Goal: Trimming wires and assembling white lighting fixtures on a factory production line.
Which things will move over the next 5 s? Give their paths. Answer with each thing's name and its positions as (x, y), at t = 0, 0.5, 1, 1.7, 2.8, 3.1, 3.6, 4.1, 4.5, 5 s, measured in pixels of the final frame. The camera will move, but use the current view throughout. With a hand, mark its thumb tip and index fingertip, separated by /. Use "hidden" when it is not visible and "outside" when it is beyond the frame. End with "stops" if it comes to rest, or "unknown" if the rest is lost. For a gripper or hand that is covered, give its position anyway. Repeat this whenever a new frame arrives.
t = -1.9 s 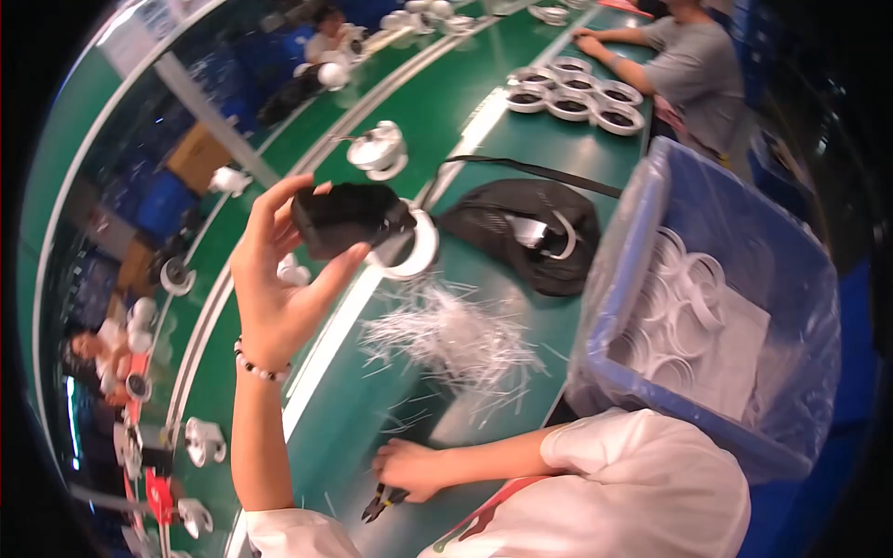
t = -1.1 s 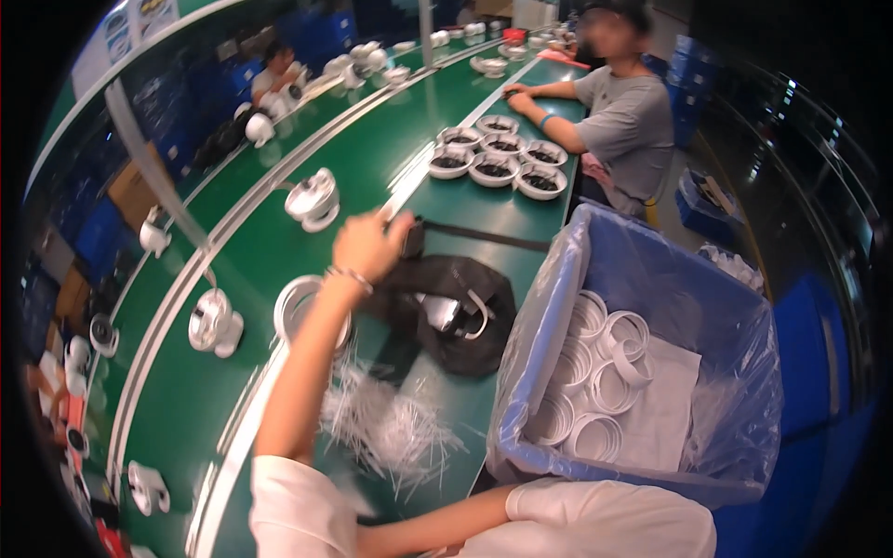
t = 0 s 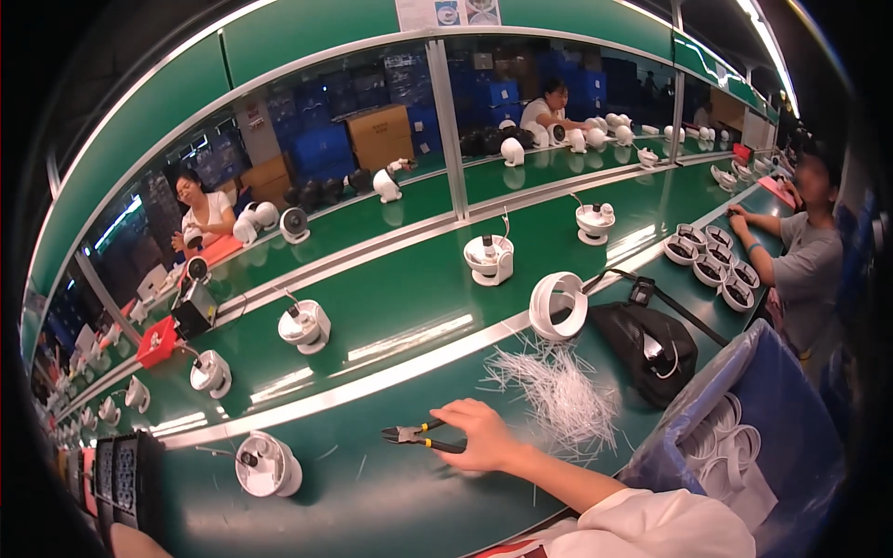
black and yellow cutting pliers: (421, 437) (483, 412) (532, 393) (473, 373) (468, 383) (472, 387) (475, 387) (479, 389) (479, 380) (485, 380)
white dome fixture: (304, 325) (304, 325) (323, 312) (422, 358) (428, 371) stops
left hand: (145, 281)/(177, 246) (341, 331)/(340, 320) (319, 311)/(322, 300) (409, 389)/(411, 369) (399, 399)/(401, 363) (407, 399)/(409, 372) (411, 396)/(411, 369) (405, 391)/(409, 359) (402, 385)/(408, 364) (399, 381)/(410, 369)
right hand: (441, 448)/(435, 412) (482, 431)/(481, 396) (529, 412)/(502, 398) (490, 380)/(447, 409) (485, 383)/(445, 417) (488, 388)/(451, 421) (489, 390)/(452, 421) (492, 395)/(457, 422) (495, 378)/(462, 410) (499, 380)/(463, 411)

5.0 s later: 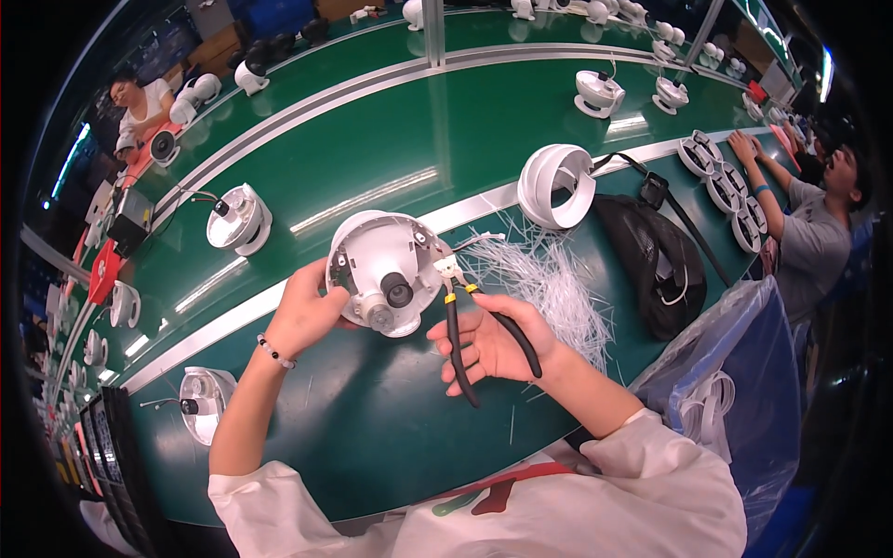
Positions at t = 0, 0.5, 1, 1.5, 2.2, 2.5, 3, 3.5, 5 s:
black and yellow cutting pliers: (460, 294) (458, 291) (478, 316) (466, 345) (466, 340) (477, 339) (444, 329) (447, 316) (466, 422)
white dome fixture: (385, 272) (392, 271) (378, 214) (355, 173) (395, 148) stops
white dome fixture: (237, 219) (237, 219) (237, 219) (274, 194) (297, 180) (334, 220) (398, 280) (395, 288) (335, 191)
left hand: (342, 290)/(357, 270) (349, 293)/(364, 271) (348, 244)/(336, 194) (324, 208)/(301, 170) (314, 186)/(329, 184) (326, 260)/(334, 242) (365, 327)/(362, 290) (362, 331)/(359, 287) (315, 215)/(334, 222)
right hand: (480, 295)/(429, 337) (475, 294)/(443, 333) (499, 320)/(460, 355) (484, 350)/(452, 387) (487, 347)/(454, 378) (492, 348)/(462, 379) (460, 329)/(415, 365) (461, 314)/(422, 350) (486, 437)/(455, 445)

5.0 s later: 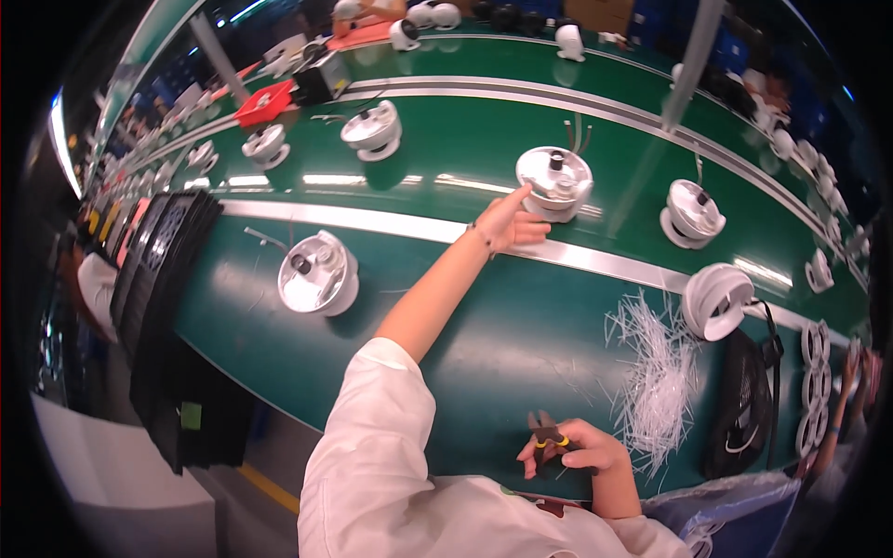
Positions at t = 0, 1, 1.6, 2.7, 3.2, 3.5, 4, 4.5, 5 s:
black and yellow cutting pliers: (551, 442) (548, 387) (568, 370) (598, 384) (593, 389) (597, 390) (584, 358) (577, 339) (583, 331)
white dome fixture: (554, 181) (702, 197) stops
white dome fixture: (317, 273) (527, 326) (559, 325) (557, 155) (598, 164) stops
white dome fixture: (371, 130) (371, 130) (371, 130) (371, 130) (464, 123) (506, 141) (579, 284) (578, 301) (580, 300)
left hand: (521, 189)/(526, 204) (475, 359)/(489, 328) (475, 358)/(482, 306) (528, 160)/(536, 171) (466, 137)/(478, 141) (482, 178)/(484, 166) (501, 311)/(511, 265) (483, 322)/(500, 259) (481, 320)/(499, 256)
right hand: (561, 464)/(525, 456) (561, 398)/(517, 409) (583, 373)/(538, 397) (619, 390)/(564, 412) (613, 395)/(565, 409) (619, 398)/(569, 412) (607, 364)/(546, 385) (600, 336)/(550, 363) (598, 329)/(562, 362)

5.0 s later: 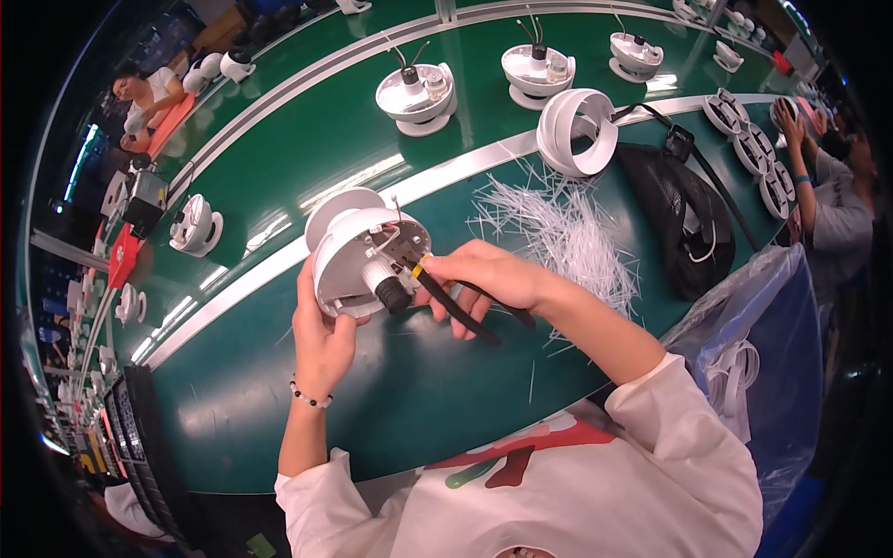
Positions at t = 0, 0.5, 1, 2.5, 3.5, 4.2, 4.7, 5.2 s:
black and yellow cutting pliers: (421, 266) (428, 269) (427, 263) (493, 306) (484, 305) (456, 303) (458, 304) (450, 294)
white dome fixture: (367, 255) (388, 254) (391, 249) (328, 130) (525, 58) stops
white dome fixture: (194, 225) (194, 225) (194, 225) (194, 225) (253, 219) (367, 265) (416, 281) (463, 277)
left hand: (344, 313)/(322, 251) (348, 308)/(340, 252) (348, 307)/(336, 247) (323, 135)/(338, 135) (284, 251)/(277, 202) (361, 264)/(331, 225) (394, 289)/(354, 248) (390, 285)/(366, 239)
right hand: (427, 257)/(429, 303) (432, 265)/(440, 304) (430, 255)/(431, 293) (510, 311)/(484, 330) (507, 319)/(473, 333) (461, 315)/(453, 328) (458, 311)/(462, 331) (456, 298)/(462, 326)

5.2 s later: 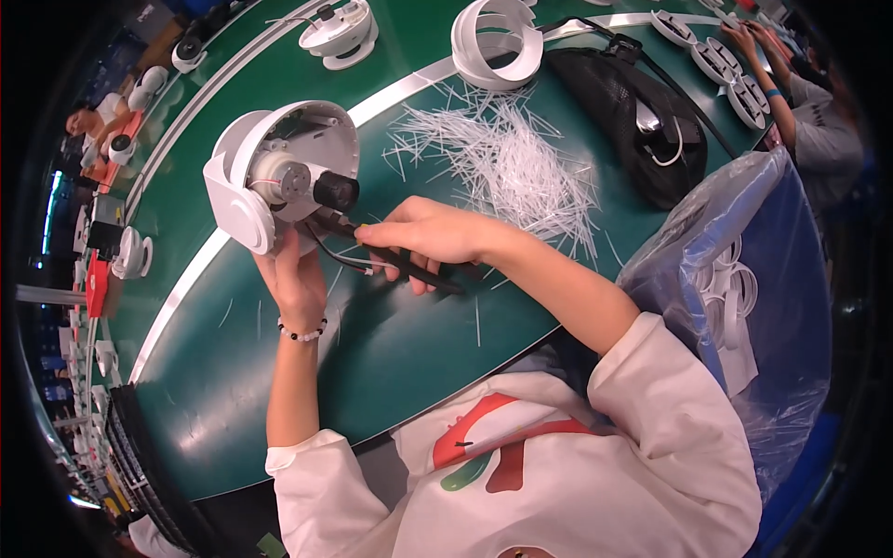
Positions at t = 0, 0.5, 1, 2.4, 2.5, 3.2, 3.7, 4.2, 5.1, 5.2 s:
black and yellow cutting pliers: (357, 233) (362, 249) (358, 239) (481, 86) (471, 94) (447, 143) (450, 147) (452, 144) (372, 226) (377, 220)
white dome fixture: (283, 174) (260, 187) (294, 171) (190, 170) (163, 146) (239, 86) (311, 37) stops
white dome fixture: (131, 254) (131, 254) (131, 254) (131, 254) (131, 254) (131, 254) (163, 172) (176, 168) (208, 105) (222, 112)
left hand: (288, 234)/(263, 192) (281, 240)/(247, 203) (291, 239)/(268, 198) (217, 279)/(181, 260) (223, 244)/(178, 241) (240, 100)/(278, 103) (173, 204)/(184, 202) (192, 202)/(169, 187) (263, 162)/(229, 143) (269, 176)/(241, 144)
right hand: (360, 235)/(382, 270) (364, 234)/(385, 279) (358, 230)/(377, 275) (493, 91)/(441, 103) (479, 98)/(430, 112) (459, 145)/(417, 165) (464, 151)/(423, 170) (467, 151)/(427, 166) (377, 228)/(359, 249) (376, 238)/(369, 245)

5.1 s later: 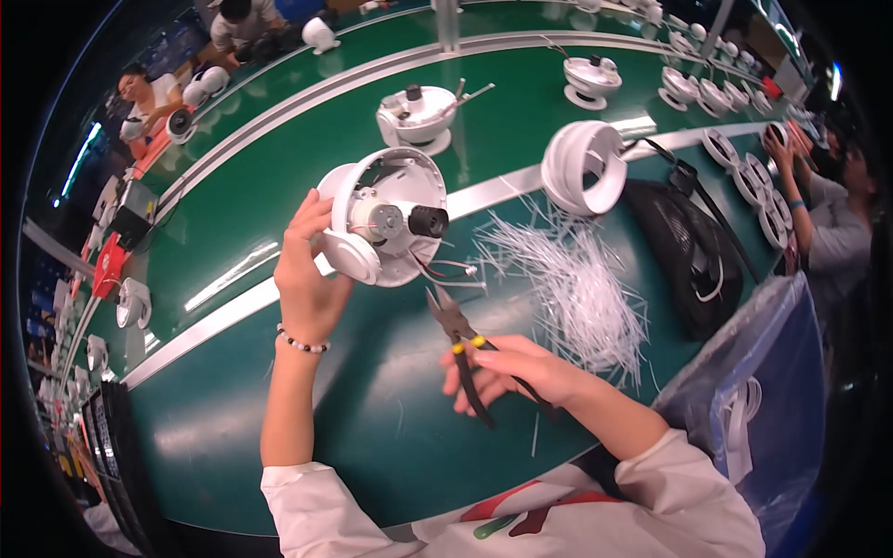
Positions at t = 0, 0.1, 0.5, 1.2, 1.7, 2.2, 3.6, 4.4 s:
black and yellow cutting pliers: (467, 345) (470, 338) (478, 319) (487, 315) (488, 325) (478, 326) (497, 348) (492, 348)
white dome fixture: (384, 218) (404, 235) (413, 261) (469, 271) (515, 280) (479, 278) (314, 170) (327, 162)
white dome fixture: (133, 303) (133, 303) (133, 303) (133, 303) (133, 303) (133, 303) (133, 303) (177, 253)
left hand: (352, 243)/(325, 214) (361, 262)/(344, 226) (364, 288)/(361, 247) (376, 295)/(365, 252) (403, 304)/(402, 262) (366, 300)/(360, 253) (327, 190)/(294, 188) (180, 259)/(200, 260)
right hand: (477, 351)/(447, 361) (471, 358)/(454, 357) (481, 346)/(489, 319) (494, 343)/(508, 322) (499, 348)/(516, 337) (489, 351)/(500, 328) (494, 365)/(497, 338) (490, 366)/(491, 340)

